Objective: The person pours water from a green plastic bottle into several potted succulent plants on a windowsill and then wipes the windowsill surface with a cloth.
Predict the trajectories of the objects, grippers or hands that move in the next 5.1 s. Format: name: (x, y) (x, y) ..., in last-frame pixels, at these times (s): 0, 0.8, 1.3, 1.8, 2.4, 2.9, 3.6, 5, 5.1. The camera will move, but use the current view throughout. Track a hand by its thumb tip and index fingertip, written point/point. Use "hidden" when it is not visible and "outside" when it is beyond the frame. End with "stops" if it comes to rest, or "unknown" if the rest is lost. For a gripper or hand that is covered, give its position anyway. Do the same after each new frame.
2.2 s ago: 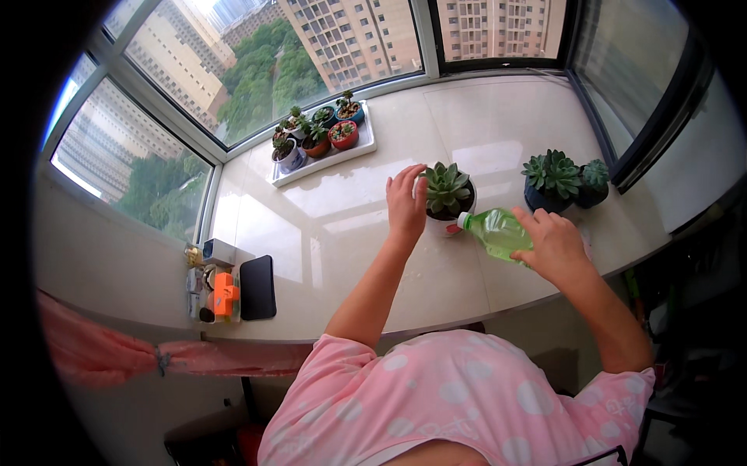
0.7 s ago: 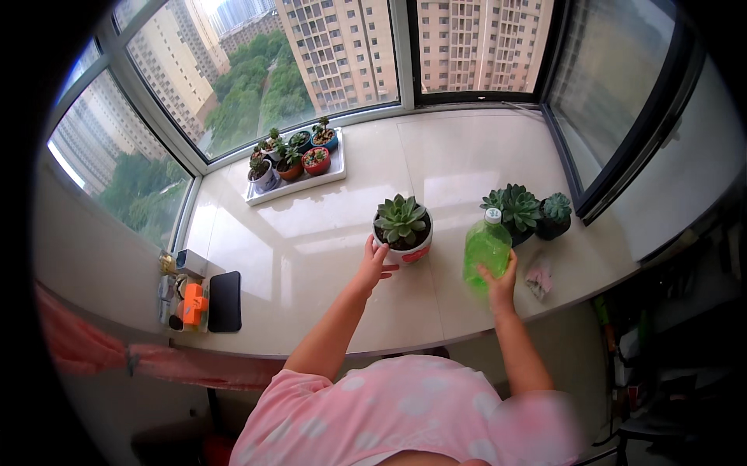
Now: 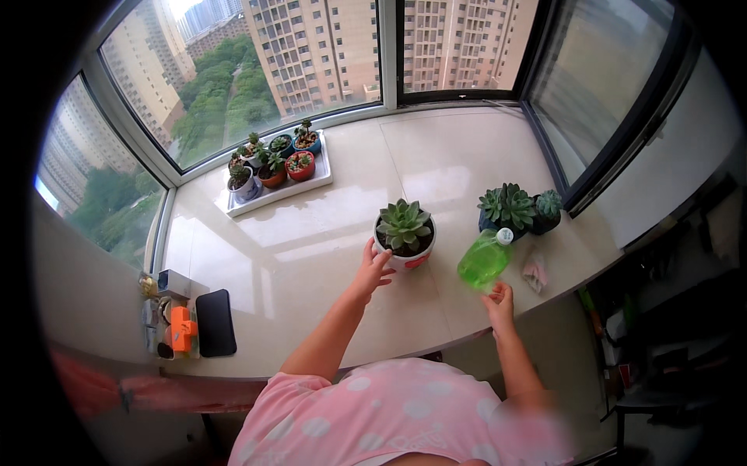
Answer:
green plastic bottle: (484, 260) (484, 260) (484, 260) (484, 260) (484, 260) (484, 260) (484, 260) (553, 253) (553, 253)
succulent in white pot with red pattern: (404, 235) (409, 234) (406, 236) (395, 209) (361, 139) (364, 129) (357, 127) stops
left hand: (389, 251)/(372, 239) (397, 250)/(379, 236) (394, 253)/(374, 240) (365, 228)/(358, 217) (366, 195)/(356, 182) (367, 197)/(360, 185) (410, 259)/(409, 245) (482, 230)/(459, 223) (484, 229)/(462, 220)
right hand: (481, 298)/(497, 281) (423, 251)/(425, 254) (423, 251)/(422, 250) (409, 224)/(411, 222) (367, 147)/(377, 152) (372, 136)/(383, 144) (412, 247)/(413, 238) (528, 269)/(553, 244) (528, 270)/(552, 244)

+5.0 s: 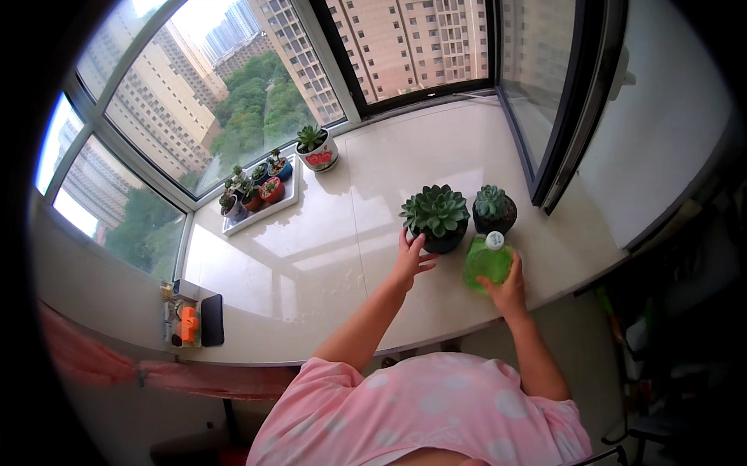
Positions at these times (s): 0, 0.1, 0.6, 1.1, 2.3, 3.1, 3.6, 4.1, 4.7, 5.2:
green plastic bottle: (488, 263) (488, 264) (485, 262) (468, 262) (397, 258) (397, 258) (397, 257) (400, 258) (396, 256) (403, 277)
large succulent in dark pot: (437, 219) (436, 219) (430, 225) (369, 246) (339, 242) (339, 242) (348, 241) (354, 252) stops
left hand: (424, 238)/(408, 231) (426, 237)/(410, 228) (422, 243)/(414, 229) (364, 265)/(361, 250) (328, 269)/(309, 261) (322, 257)/(317, 253) (313, 257)/(317, 245) (324, 276)/(329, 272) (338, 277)/(340, 284) (332, 279)/(332, 286)
right hand: (479, 280)/(510, 249) (478, 281)/(510, 250) (475, 278)/(510, 249) (466, 272)/(502, 249) (409, 274)/(433, 238) (408, 274)/(432, 238) (409, 273)/(432, 237) (414, 273)/(437, 237) (412, 271)/(429, 235) (425, 290)/(439, 247)

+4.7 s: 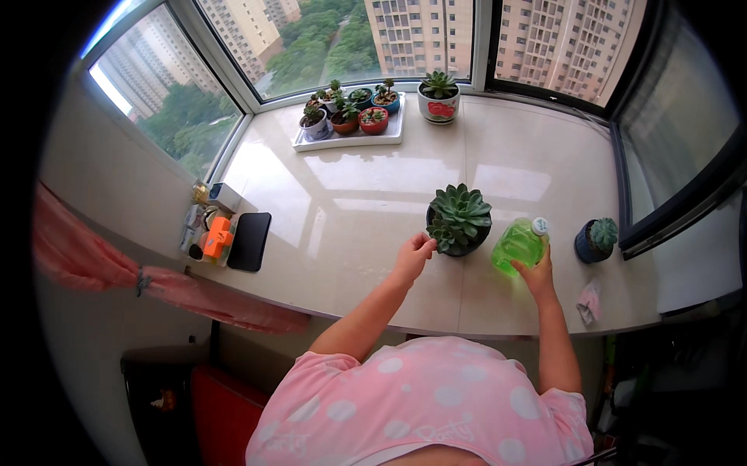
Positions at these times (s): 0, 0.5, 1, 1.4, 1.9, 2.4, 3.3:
green plastic bottle: (519, 247) (529, 273) (522, 276) (517, 281) (519, 279) (522, 277) (532, 274)
left hand: (434, 241)/(432, 249) (430, 242)/(426, 249) (455, 229)/(451, 212) (451, 220)/(447, 211) (450, 241)/(433, 205) (449, 243)/(433, 207) (433, 240)/(438, 244)
right hand: (512, 263)/(536, 235) (524, 287)/(548, 252) (519, 292)/(543, 255) (513, 295)/(538, 258) (514, 294)/(539, 256) (519, 288)/(540, 249) (528, 283)/(552, 245)

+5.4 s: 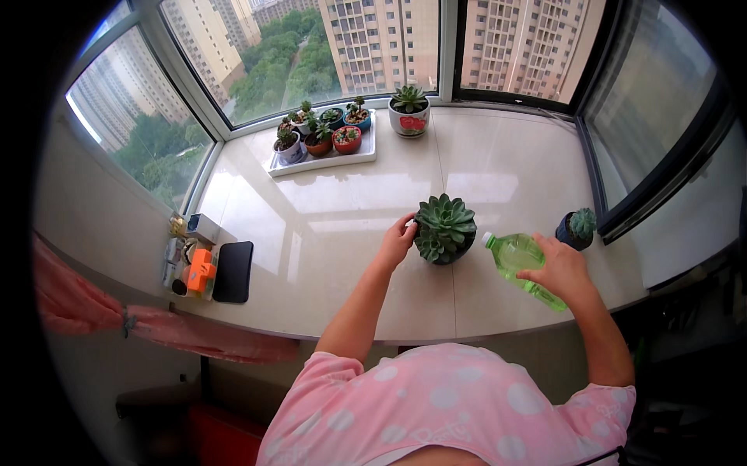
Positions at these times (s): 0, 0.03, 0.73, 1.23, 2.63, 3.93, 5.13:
green plastic bottle: (524, 267) (524, 266) (521, 266) (515, 274) (506, 284) stops
left hand: (415, 225)/(418, 215) (415, 225)/(418, 215) (414, 224)/(417, 215) (416, 230)/(416, 224) (490, 273)/(505, 270) stops
right hand: (521, 276)/(538, 236) (521, 276)/(538, 236) (519, 277)/(535, 236) (513, 284)/(530, 246) (498, 285)/(525, 263) (499, 292)/(529, 271) (499, 291)/(529, 269)

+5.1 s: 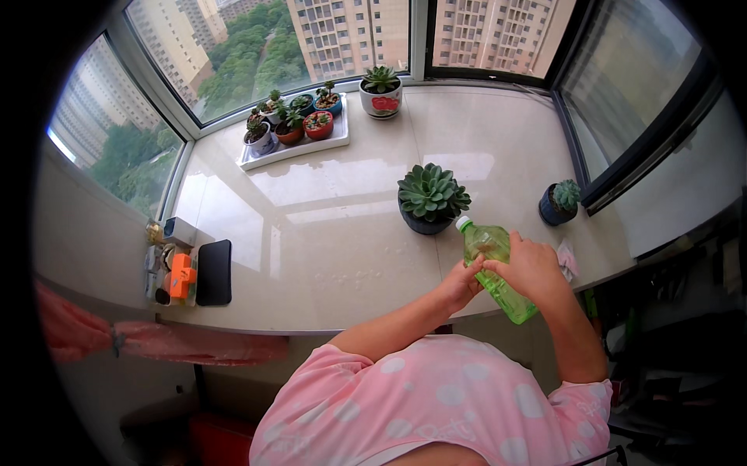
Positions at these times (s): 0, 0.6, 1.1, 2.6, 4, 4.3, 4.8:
left hand: (480, 255)/(493, 251) (478, 257)/(491, 254) (470, 258)/(484, 254) (402, 206)/(404, 199) (425, 219)/(427, 217) (424, 234)/(414, 233) (443, 228)/(451, 175)
right hand: (488, 267)/(517, 243) (486, 269)/(516, 247) (478, 271)/(508, 248) (499, 274)/(520, 238) (504, 266)/(523, 234) (502, 267)/(521, 234) (502, 272)/(520, 239)

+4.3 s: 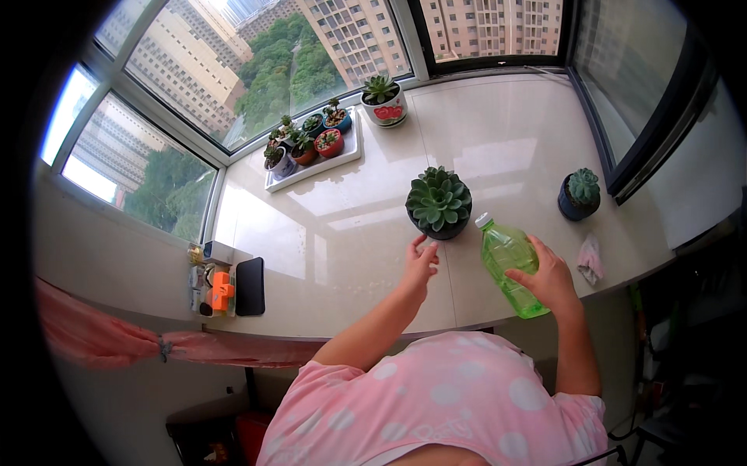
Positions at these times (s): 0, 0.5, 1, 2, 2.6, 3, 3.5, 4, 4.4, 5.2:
left hand: (434, 242)/(428, 240) (450, 235)/(449, 181) (446, 213)/(444, 187) (446, 206)/(444, 186) (447, 206)/(445, 185) unknown

